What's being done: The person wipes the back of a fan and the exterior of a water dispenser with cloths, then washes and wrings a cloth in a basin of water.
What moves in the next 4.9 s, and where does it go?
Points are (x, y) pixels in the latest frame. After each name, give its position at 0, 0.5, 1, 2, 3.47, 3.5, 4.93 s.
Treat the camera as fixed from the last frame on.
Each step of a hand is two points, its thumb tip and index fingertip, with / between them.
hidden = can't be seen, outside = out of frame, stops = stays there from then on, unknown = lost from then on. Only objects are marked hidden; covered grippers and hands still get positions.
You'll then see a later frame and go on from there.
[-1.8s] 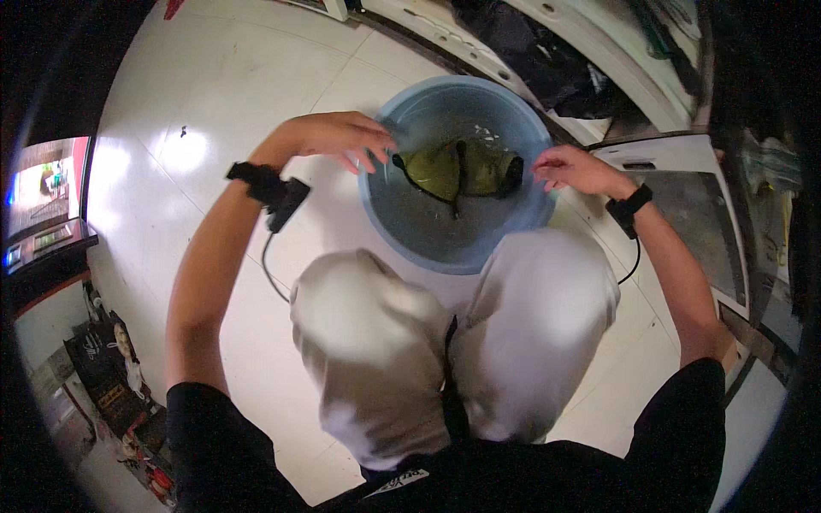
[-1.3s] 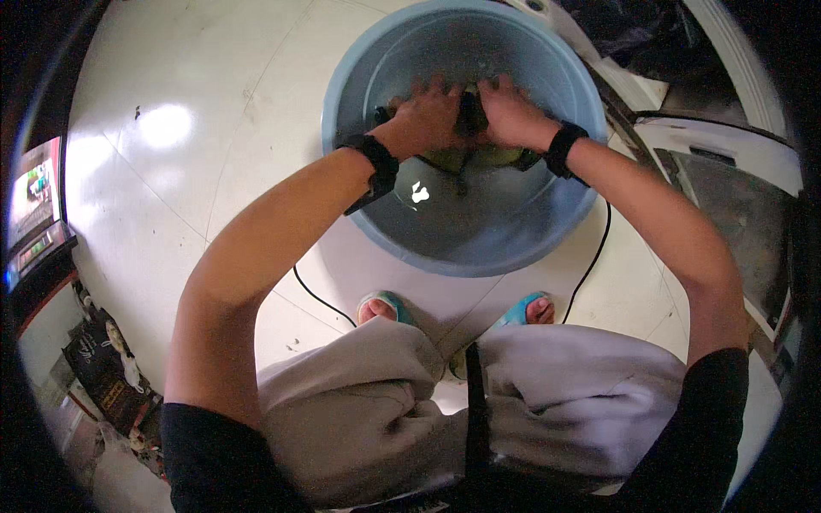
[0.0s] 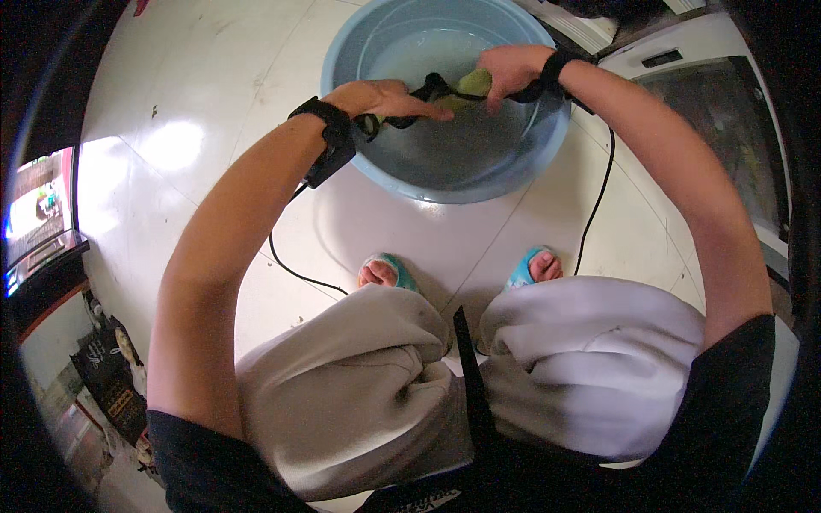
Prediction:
green and black cloth: (446, 97) (436, 87) (441, 77) (441, 91) (431, 40) (434, 37) (443, 48)
left hand: (429, 116)/(402, 110) (405, 106)/(397, 101) (433, 101)/(424, 94) (414, 120)/(414, 108) outside/(379, 5) outside/(377, 7) (378, 16)/(376, 27)
right hand: (494, 98)/(484, 83) (465, 96)/(461, 82) (457, 80)/(449, 75) (472, 82)/(464, 64) outside outside (573, 20)/(542, 2)

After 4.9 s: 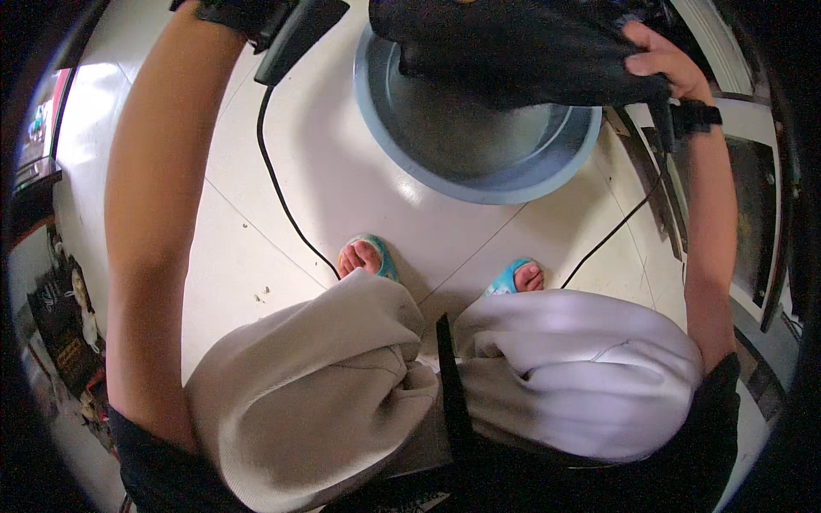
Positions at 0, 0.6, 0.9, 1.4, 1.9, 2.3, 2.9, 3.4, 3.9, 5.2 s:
green and black cloth: (513, 49) (493, 37) (516, 55) (486, 115) (469, 109) (468, 98) (472, 60) (471, 93) (483, 90) (478, 74)
left hand: outside/(456, 5) outside (471, 35)/(449, 47) (442, 102)/(432, 94) (425, 95)/(426, 85) (427, 88)/(425, 74) (414, 47)/(419, 39) (394, 68)/(416, 63) (396, 64)/(414, 60) (413, 70)/(430, 54)
right hand: (630, 64)/(603, 37) (654, 22)/outside (627, 70)/(605, 52) (542, 104)/(543, 96) (512, 84)/(508, 65) (514, 76)/(525, 69) (547, 68)/(543, 56) (547, 117)/(514, 83) (541, 93)/(547, 85) (548, 105)/(542, 84)

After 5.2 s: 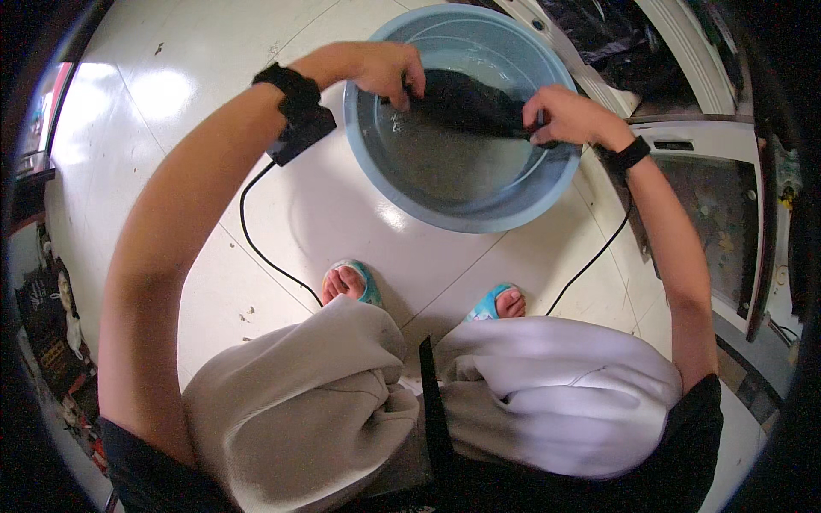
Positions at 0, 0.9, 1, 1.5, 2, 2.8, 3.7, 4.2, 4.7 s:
green and black cloth: (470, 104) (462, 108) (462, 117) (467, 106) (470, 128) (467, 155) (468, 108) (471, 105) (476, 114)
left hand: (407, 98)/(424, 83) (416, 106)/(420, 96) (416, 102)/(419, 89) (420, 93)/(439, 76) (402, 127)/(409, 123) (408, 154)/(412, 149) (410, 104)/(426, 94) (418, 111)/(416, 96) (437, 125)/(442, 108)
right hand: (536, 135)/(530, 115) (515, 118)/(503, 91) (505, 113)/(501, 85) (529, 108)/(523, 87) (529, 159)/(524, 148) (508, 177)/(508, 161) (523, 124)/(511, 113) (515, 123)/(511, 117) (514, 124)/(512, 112)

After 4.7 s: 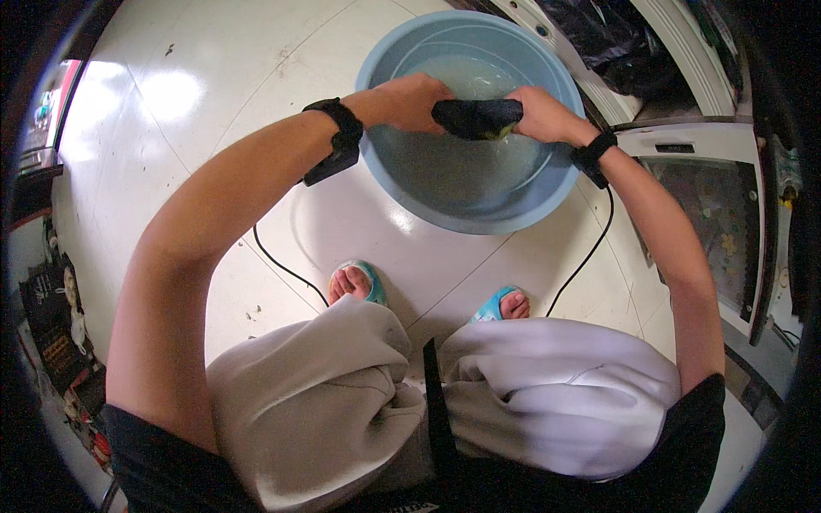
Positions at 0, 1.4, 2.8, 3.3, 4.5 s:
green and black cloth: (477, 117) (477, 110) (485, 107) (484, 99) (455, 102)
left hand: (439, 128)/(444, 111) (424, 114)/(420, 103) (444, 98)/(437, 91) (442, 89)/(424, 87) (481, 66)/(479, 105)
right hand: (516, 126)/(513, 114) (527, 119)/(535, 114) (525, 107)/(524, 99) (522, 102)/(531, 105) (491, 105)/(487, 73)

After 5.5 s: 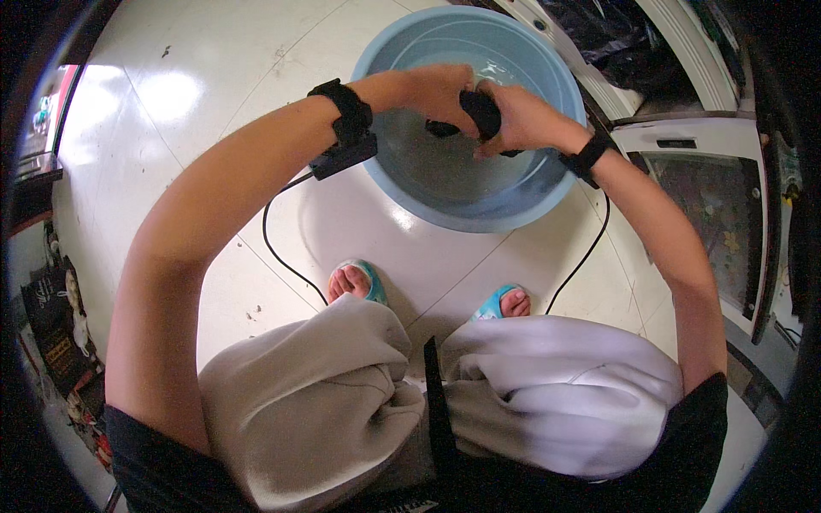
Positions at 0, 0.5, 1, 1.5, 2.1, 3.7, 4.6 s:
left hand: (470, 129)/(465, 95) (452, 123)/(462, 95) (455, 119)/(462, 101) (456, 121)/(465, 103) (475, 127)/(467, 107) (479, 108)/(475, 97) (487, 105)/(478, 96)
right hand: (484, 148)/(473, 98) (482, 125)/(472, 107) (485, 123)/(477, 111) (482, 128)/(479, 113) (484, 124)/(487, 114) (479, 106)/(485, 107) (497, 116)/(485, 120)

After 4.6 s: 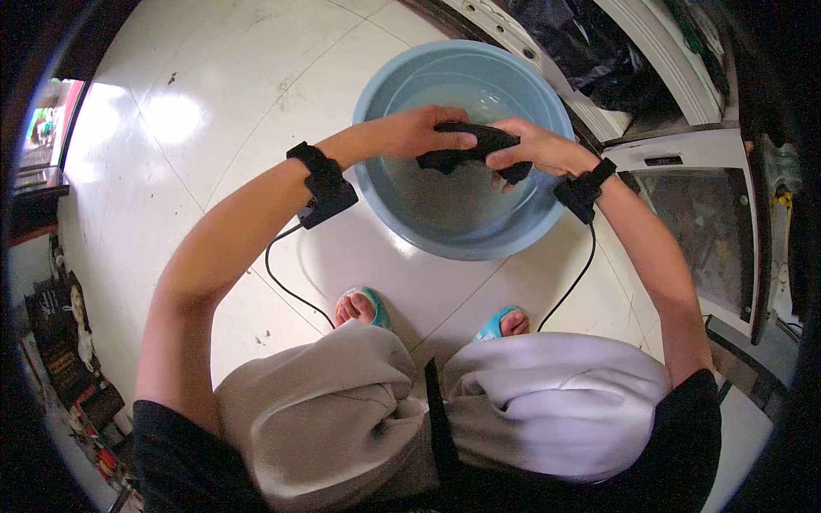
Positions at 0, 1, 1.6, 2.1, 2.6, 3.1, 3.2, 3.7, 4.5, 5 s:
green and black cloth: (475, 144) (469, 154) (469, 159) (470, 147) (471, 131) (456, 149) (454, 151) (454, 149) (477, 125) (467, 144)
left hand: (476, 137)/(469, 128) (459, 167)/(446, 152) (463, 171)/(446, 154) (462, 160)/(447, 141) (457, 146)/(459, 116) (481, 141)/(484, 124) (486, 142)/(485, 126) (482, 138)/(477, 125) (469, 140)/(471, 108) (452, 149)/(439, 136)
right hand: (486, 148)/(476, 151) (480, 166)/(484, 159) (479, 164)/(483, 158) (470, 155)/(474, 144) (474, 145)/(471, 115) (454, 115)/(471, 99) (455, 116)/(466, 104) (464, 94)/(467, 101) (495, 87)/(489, 108) (473, 164)/(462, 128)

